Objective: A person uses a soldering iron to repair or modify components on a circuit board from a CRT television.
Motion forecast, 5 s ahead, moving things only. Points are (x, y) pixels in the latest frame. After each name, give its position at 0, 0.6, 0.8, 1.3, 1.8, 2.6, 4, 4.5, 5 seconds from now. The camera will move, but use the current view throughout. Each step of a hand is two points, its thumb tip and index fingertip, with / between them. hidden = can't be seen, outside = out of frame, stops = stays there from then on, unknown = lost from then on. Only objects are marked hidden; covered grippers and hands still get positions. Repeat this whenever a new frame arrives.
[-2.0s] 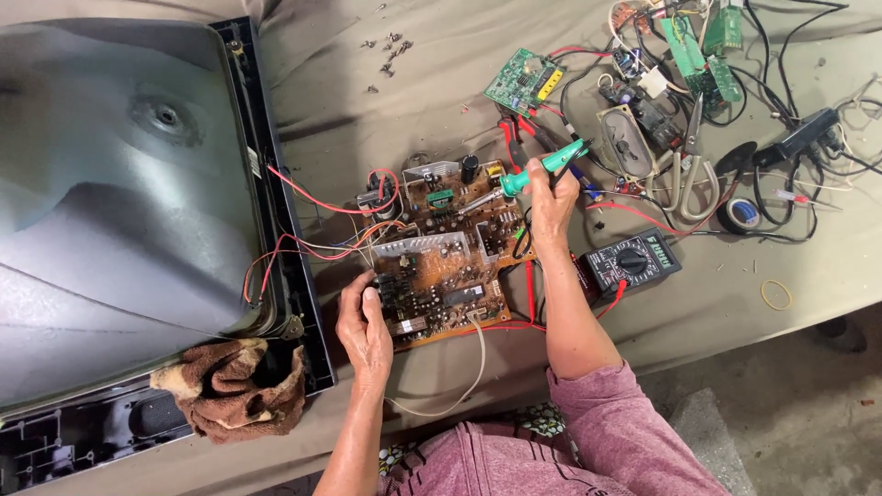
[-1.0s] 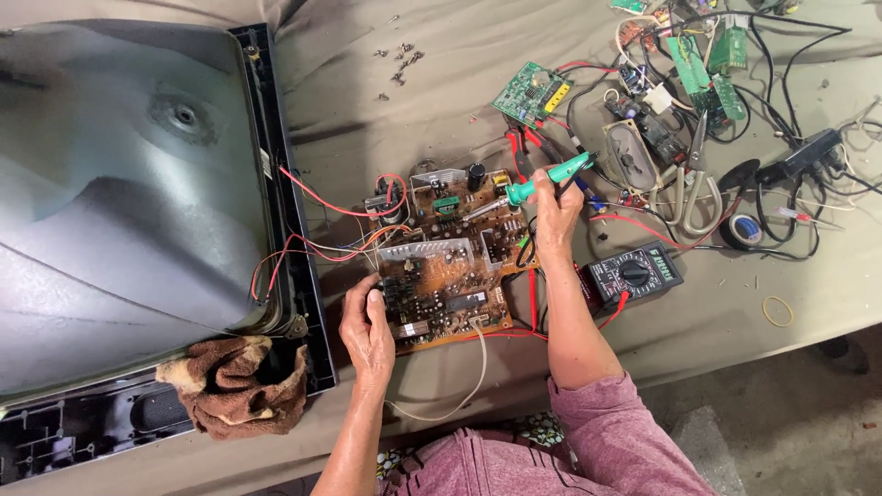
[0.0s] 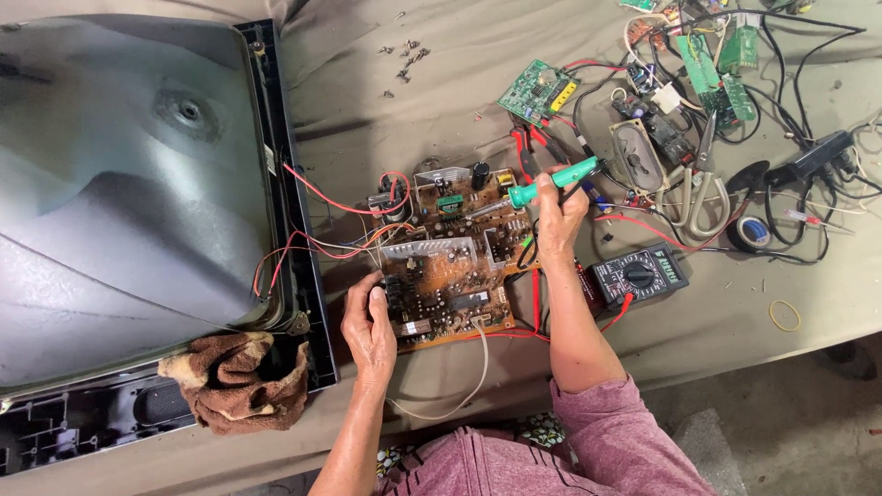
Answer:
green-handled soldering iron: (537, 189) (529, 194) (529, 194) (527, 195) (529, 194) (521, 197) (531, 194) (529, 180) (553, 181)
right hand: (546, 178)/(540, 179) (532, 183)/(528, 184) (532, 184)/(527, 185) (532, 185)/(526, 186) (533, 184)/(529, 185) (526, 184)/(520, 185) (537, 181)/(534, 184) (530, 180)/(527, 175) (557, 173)/(553, 181)

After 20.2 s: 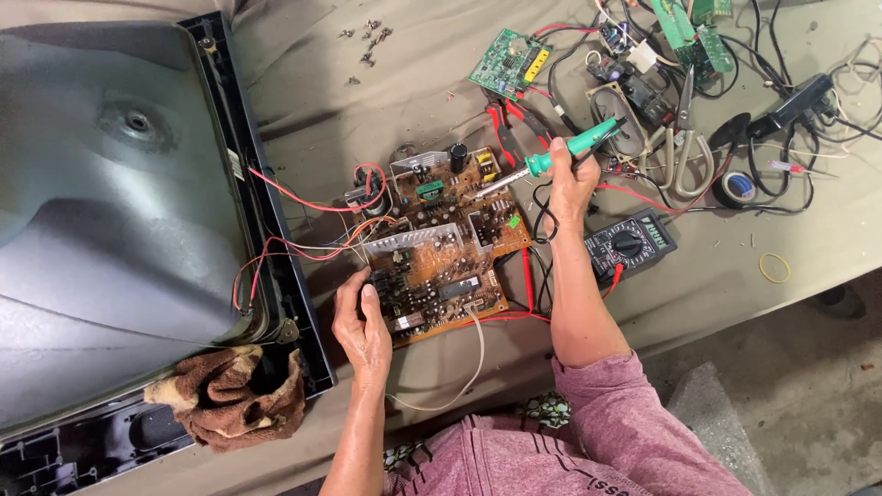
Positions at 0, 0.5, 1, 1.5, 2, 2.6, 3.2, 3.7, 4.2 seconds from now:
right hand: (555, 143)/(551, 155) (550, 145)/(546, 156) (548, 144)/(544, 161) (547, 144)/(543, 160) (546, 145)/(542, 152) (542, 149)/(539, 153) (540, 150)/(537, 157) (536, 150)/(533, 168) (549, 145)/(546, 164)

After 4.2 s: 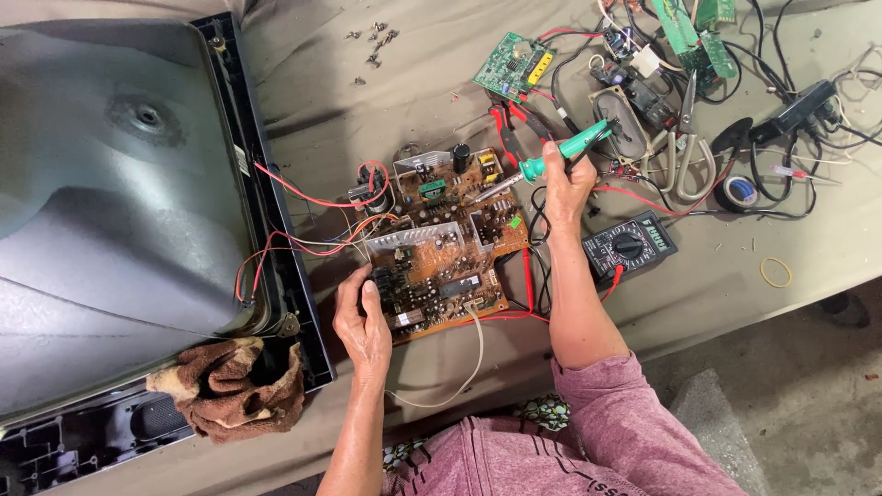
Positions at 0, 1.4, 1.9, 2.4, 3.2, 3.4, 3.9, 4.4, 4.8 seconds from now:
green-handled soldering iron: (546, 161) (539, 161) (541, 162) (540, 160) (541, 160) (542, 160) (545, 160) (565, 162) (558, 193)
left hand: (365, 285)/(371, 268) (364, 286)/(370, 269) (372, 294)/(361, 272) (400, 309)/(363, 278) (412, 328)/(362, 279) stops
right hand: (551, 146)/(547, 165) (543, 149)/(539, 160) (546, 148)/(541, 157) (543, 148)/(539, 157) (545, 145)/(539, 173) (546, 145)/(541, 172) (549, 146)/(545, 168) (570, 148)/(565, 154) (561, 183)/(558, 181)

